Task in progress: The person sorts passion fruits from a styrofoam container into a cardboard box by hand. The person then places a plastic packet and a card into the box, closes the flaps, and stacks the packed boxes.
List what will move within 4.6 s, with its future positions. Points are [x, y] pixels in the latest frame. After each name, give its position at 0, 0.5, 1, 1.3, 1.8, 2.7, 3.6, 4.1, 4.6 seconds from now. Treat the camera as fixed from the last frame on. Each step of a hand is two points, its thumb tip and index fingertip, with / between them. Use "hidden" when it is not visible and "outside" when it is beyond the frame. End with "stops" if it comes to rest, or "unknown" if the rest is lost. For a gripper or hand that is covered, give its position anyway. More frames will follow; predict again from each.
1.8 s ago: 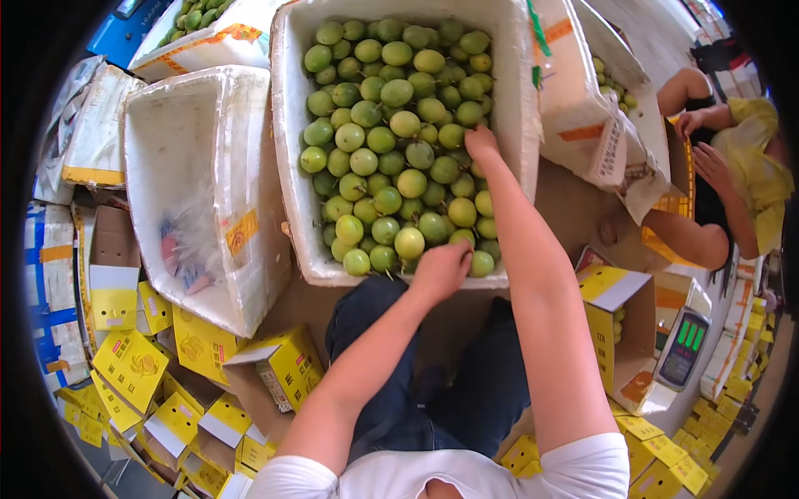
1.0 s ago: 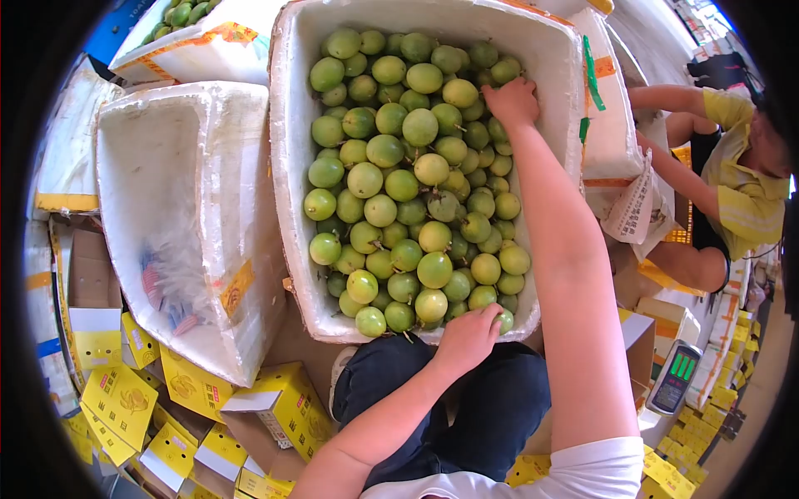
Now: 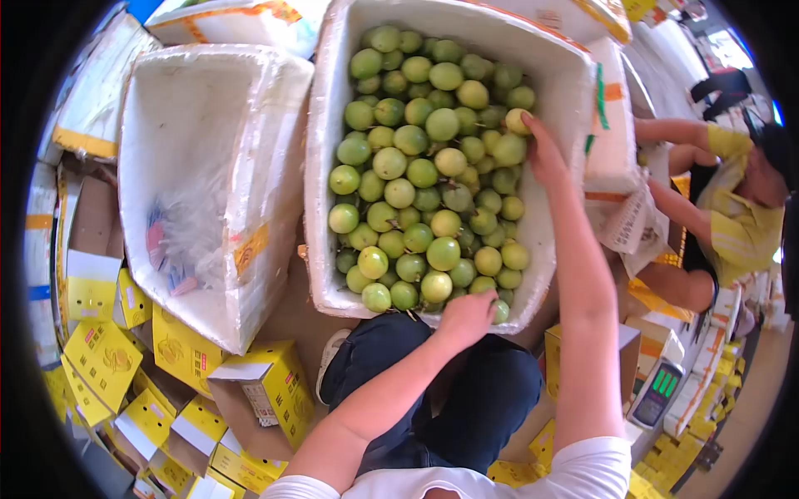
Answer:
pale yellow passion fruit: [517, 121] [624, 361] hidden hidden hidden hidden hidden hidden hidden
printed card: hidden hidden hidden hidden hidden [293, 385] [298, 379] [390, 377] [392, 367]
left hand: [495, 307]/[493, 300] [494, 314]/[494, 304] [477, 359]/[482, 351] [472, 364]/[476, 356] [292, 377]/[293, 368] [266, 404]/[252, 397] [235, 427]/[236, 426] [207, 264]/[203, 250] [226, 294]/[221, 282]
right hand: [528, 116]/[515, 113] [638, 364]/[637, 341] [559, 433]/[558, 428] [521, 428]/[522, 421] [527, 433]/[535, 425] [276, 441]/[271, 439] [270, 446]/[261, 409] [348, 416]/[337, 407] [364, 404]/[347, 399]

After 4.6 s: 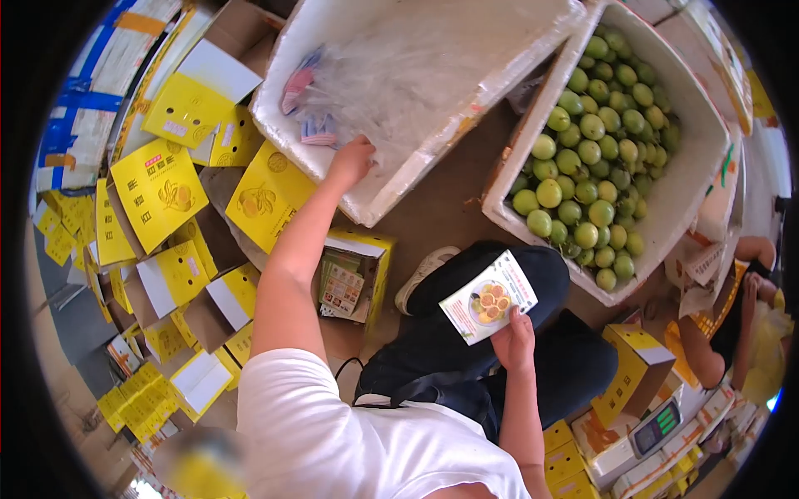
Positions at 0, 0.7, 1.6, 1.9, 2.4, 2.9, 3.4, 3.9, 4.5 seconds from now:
yellow cardboard box of passion fruit: [630, 372] [630, 372] [630, 372] [620, 396] [527, 430] [518, 427] [520, 413] [527, 425] [527, 421]
printed card: [488, 298] [520, 290] [537, 452] stops
small clear plastic packet: [372, 160] [595, 306] [630, 429] [630, 429] [630, 429] hidden hidden hidden hidden
left hand: [374, 161]/[374, 148] [570, 302]/[587, 287] [657, 375]/[671, 357] [643, 394]/[651, 390] [564, 425]/[569, 430] [534, 434]/[567, 428] [515, 429]/[537, 421] stops
right hand: [517, 308]/[497, 300] [585, 374]/[571, 350] [622, 427]/[618, 427] [602, 438]/[594, 436] [503, 457]/[496, 454] [510, 424]/[507, 423] [514, 430]/[514, 426] [529, 445]/[533, 444] [530, 415]/[547, 416]

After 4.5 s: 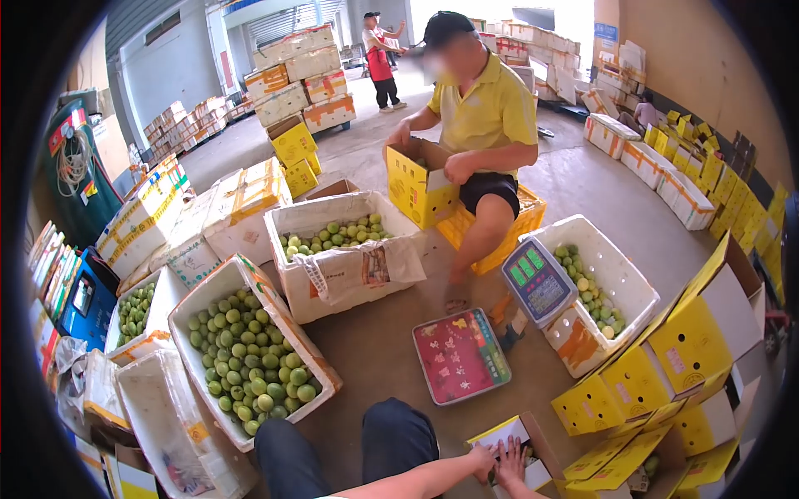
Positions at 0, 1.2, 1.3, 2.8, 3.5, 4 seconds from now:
yellow cardboard box of passion fruit: [514, 459] [499, 459] [498, 462] [497, 457] [521, 463] [544, 434]
left hand: [483, 485]/[489, 464] [466, 459]/[472, 454] [469, 460]/[485, 447] [466, 479]/[465, 464] [481, 480]/[483, 466] [479, 487]/[482, 476]
right hand: [491, 462]/[500, 442] [471, 454]/[497, 438] [471, 455]/[497, 437] [529, 491]/[525, 495] [517, 491]/[497, 479] [535, 455]/[514, 451]

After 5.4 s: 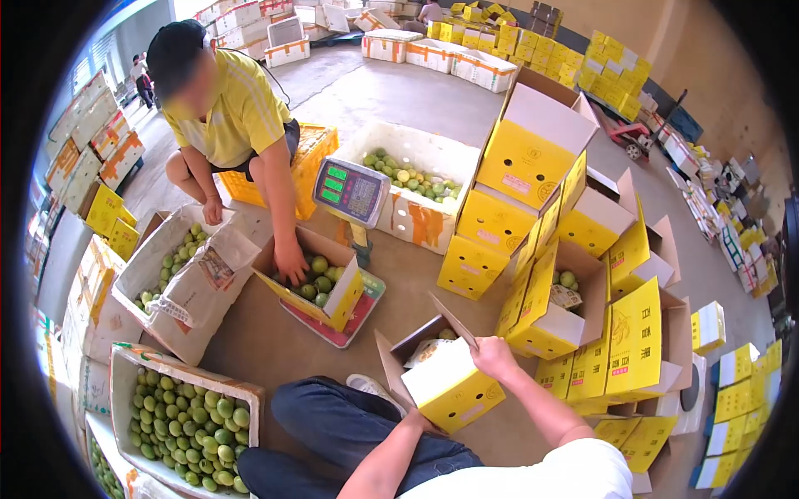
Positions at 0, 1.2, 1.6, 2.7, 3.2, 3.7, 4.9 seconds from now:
yellow cardboard box of passion fruit: [439, 372] [561, 68] [540, 86] hidden hidden hidden hidden
left hand: [422, 385]/[442, 395] [383, 265]/[389, 263] [387, 328]/[391, 328] unknown
right hand: [474, 345]/[477, 349] [615, 28]/[619, 26] [595, 63]/[597, 69] unknown

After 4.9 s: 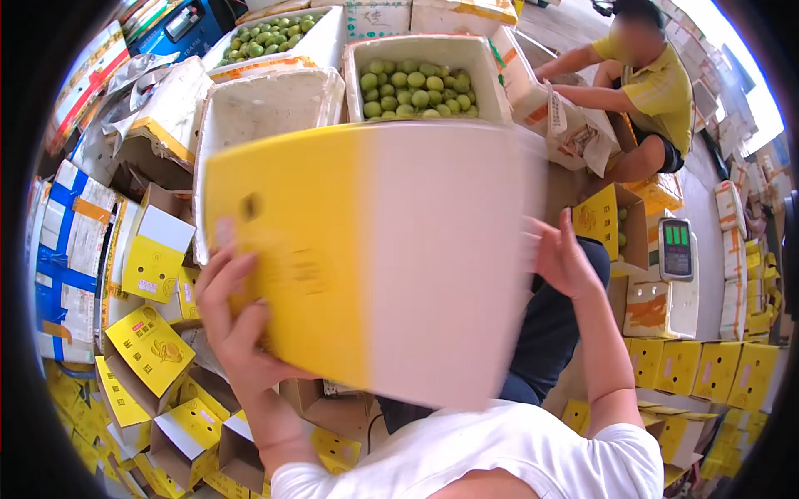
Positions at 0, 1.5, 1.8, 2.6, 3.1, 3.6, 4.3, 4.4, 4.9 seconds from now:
empty yellow cardboard box: [368, 262] [471, 276] [488, 246] [481, 242] stops
small clear plastic packet: hidden hidden hidden hidden hidden [262, 232] [359, 289] [360, 293] [360, 313]
left hand: [343, 347]/[269, 302] [477, 314]/[495, 294] [479, 289]/[492, 268] [287, 188]/[283, 186] [267, 216]/[255, 220] [269, 228]/[259, 234] [332, 285]/[338, 278] [323, 292]/[336, 278] [321, 325]/[330, 315]
right hand: [568, 209]/[512, 215] [585, 221]/[583, 215] [546, 232]/[545, 222] [340, 236]/[328, 234] [365, 209]/[362, 209] [374, 207]/[372, 207] [344, 287]/[345, 277] [353, 299]/[352, 285] [360, 327]/[366, 327]

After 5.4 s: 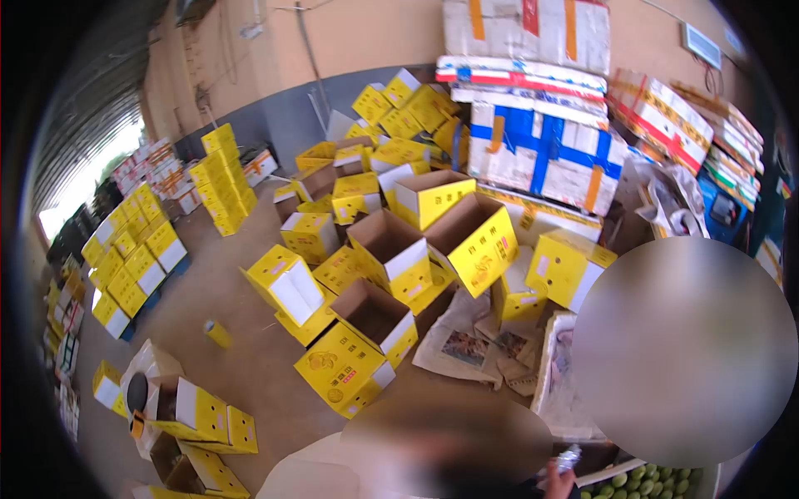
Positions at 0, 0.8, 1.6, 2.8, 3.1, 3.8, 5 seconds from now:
yellow cardboard box of passion fruit: hidden hidden hidden hidden hidden outside [242, 468]
small clear plastic packet: [566, 460] [576, 480] outside hidden hidden hidden hidden
printed card: [460, 430] [458, 423] outside hidden hidden hidden hidden
left hand: [452, 449]/[451, 450] [464, 400]/[462, 392] outside outside outside unknown
right hand: [555, 462]/[547, 468] [587, 476]/[584, 465] outside unknown

